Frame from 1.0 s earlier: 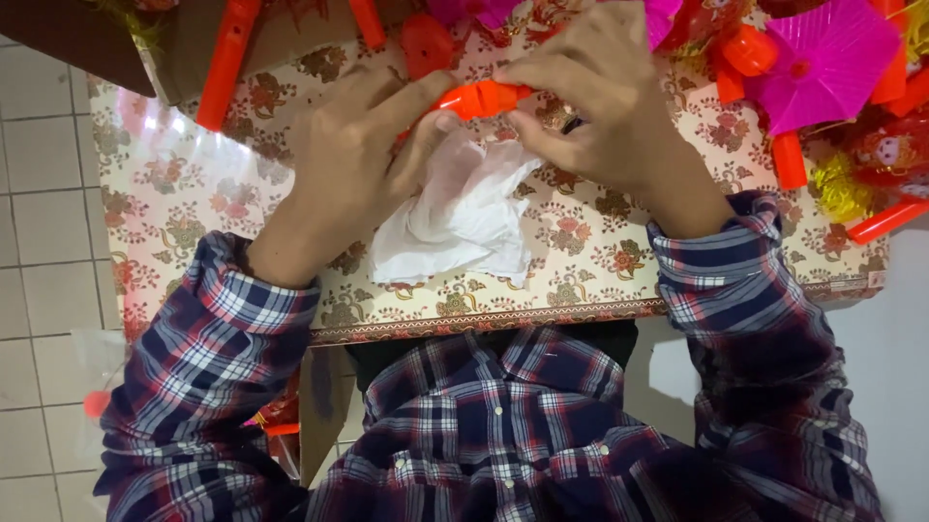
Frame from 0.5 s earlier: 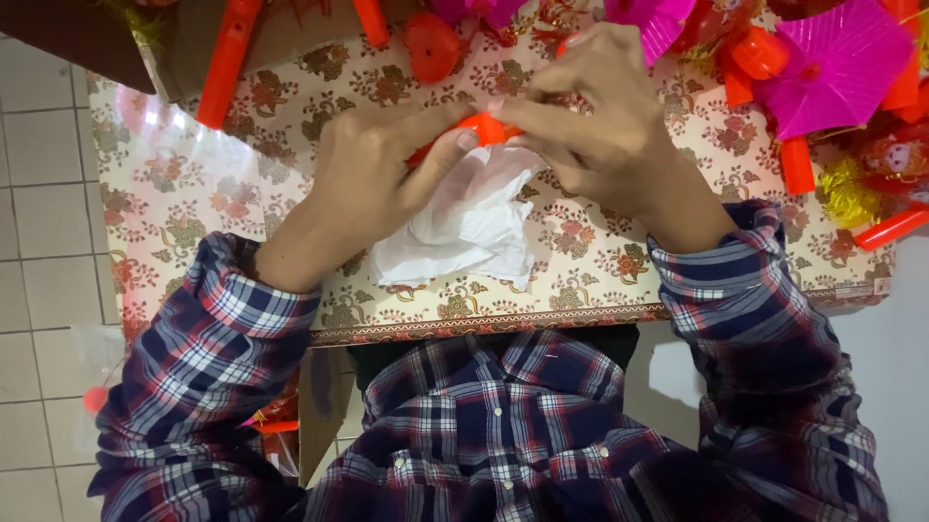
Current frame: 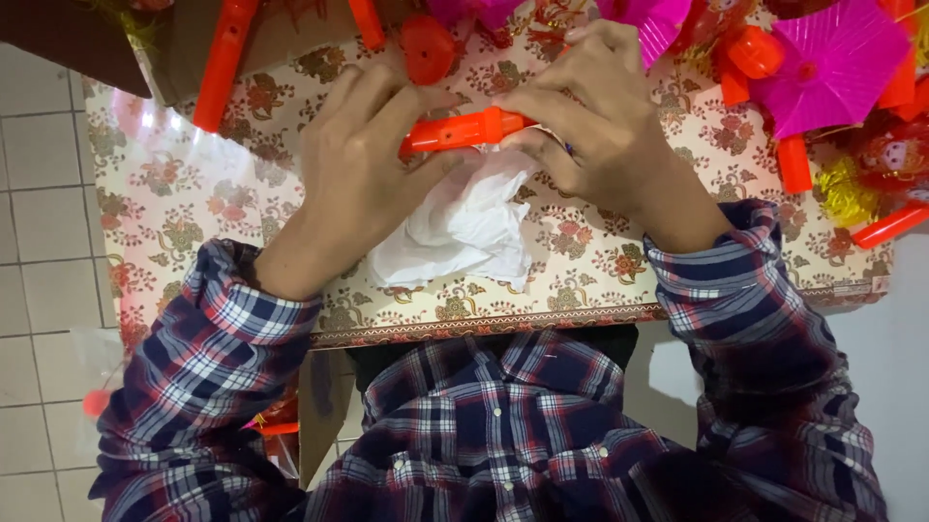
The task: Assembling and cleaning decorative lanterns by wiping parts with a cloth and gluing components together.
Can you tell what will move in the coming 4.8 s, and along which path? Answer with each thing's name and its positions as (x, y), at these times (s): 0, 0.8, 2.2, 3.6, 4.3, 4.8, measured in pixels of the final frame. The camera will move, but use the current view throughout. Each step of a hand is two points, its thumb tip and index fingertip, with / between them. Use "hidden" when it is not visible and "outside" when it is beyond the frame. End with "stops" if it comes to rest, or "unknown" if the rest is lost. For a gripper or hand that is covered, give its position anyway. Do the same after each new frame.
red plastic lantern handle: (467, 130) (472, 121) (470, 117) (368, 65) outside (255, 15)
white wiping cloth: (459, 220) (459, 220) (459, 220) (459, 220) (421, 231) (495, 182)
red lantern with pink umbrella top: (679, 20) (679, 20) (679, 20) (628, 30) (368, 22) (431, 57)
left hand: (481, 147)/(446, 99) (475, 147)/(437, 108) (464, 133)/(439, 106) (424, 161)/(411, 98) (344, 74)/(273, 28) (419, 116)/(374, 50)
right hand: (502, 130)/(505, 98) (536, 123)/(521, 91) (526, 121)/(525, 92) (576, 73)/outside (448, 282)/(427, 235) (515, 166)/(523, 192)

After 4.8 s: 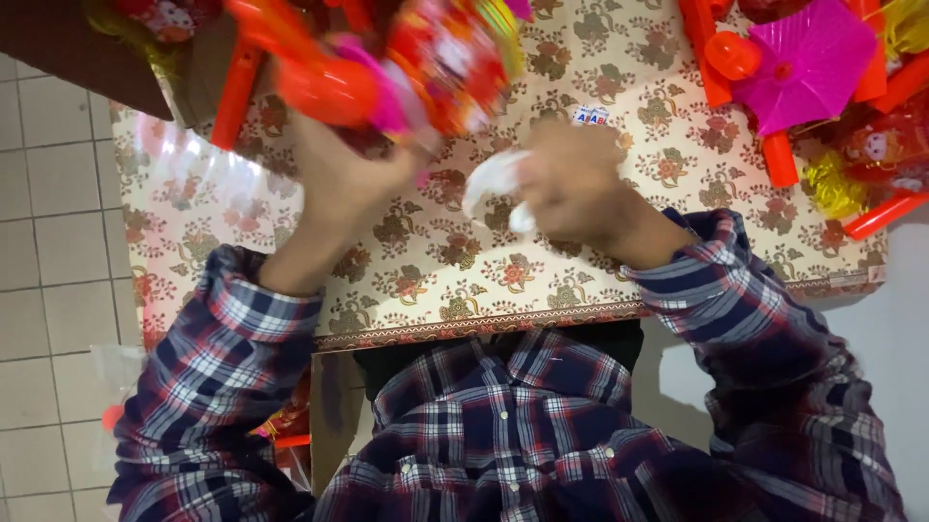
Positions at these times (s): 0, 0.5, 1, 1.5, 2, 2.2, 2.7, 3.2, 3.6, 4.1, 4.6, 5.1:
red plastic lantern handle: (279, 36) (425, 123) (416, 105) (376, 51) (369, 37) (309, 18) (314, 71) (334, 75) (354, 68) (397, 178) (509, 257) (480, 233)
white wiping cloth: (498, 186) (516, 127) (517, 138) (504, 127) (532, 97) (636, 95) (454, 160) (459, 168) (487, 176) (569, 150) (530, 117) (524, 102)
red lantern with pink umbrella top: (436, 70) (474, 156) (476, 153) (466, 139) (477, 129) (464, 96) (463, 72) (468, 80) (453, 86) (491, 108) (493, 158) (487, 144)
left hand: (425, 124)/(384, 65) (492, 217)/(434, 104) (496, 206)/(433, 94) (486, 160)/(412, 69) (471, 153)/(420, 88) (418, 102)/(408, 103) (412, 123)/(426, 137) (417, 130)/(437, 119) (377, 119)/(435, 117) (482, 209)/(429, 77) (501, 201)/(508, 176) (468, 169)/(484, 102)
right hand: (515, 168)/(524, 194) (490, 146)/(495, 66) (498, 140)/(485, 91) (518, 133)/(490, 72) (529, 93)/(515, 74) (648, 69)/(619, 26) (488, 184)/(477, 161) (465, 174)/(484, 147) (498, 165)/(517, 143) (560, 181)/(592, 131) (540, 127)/(516, 77) (533, 119)/(514, 51)

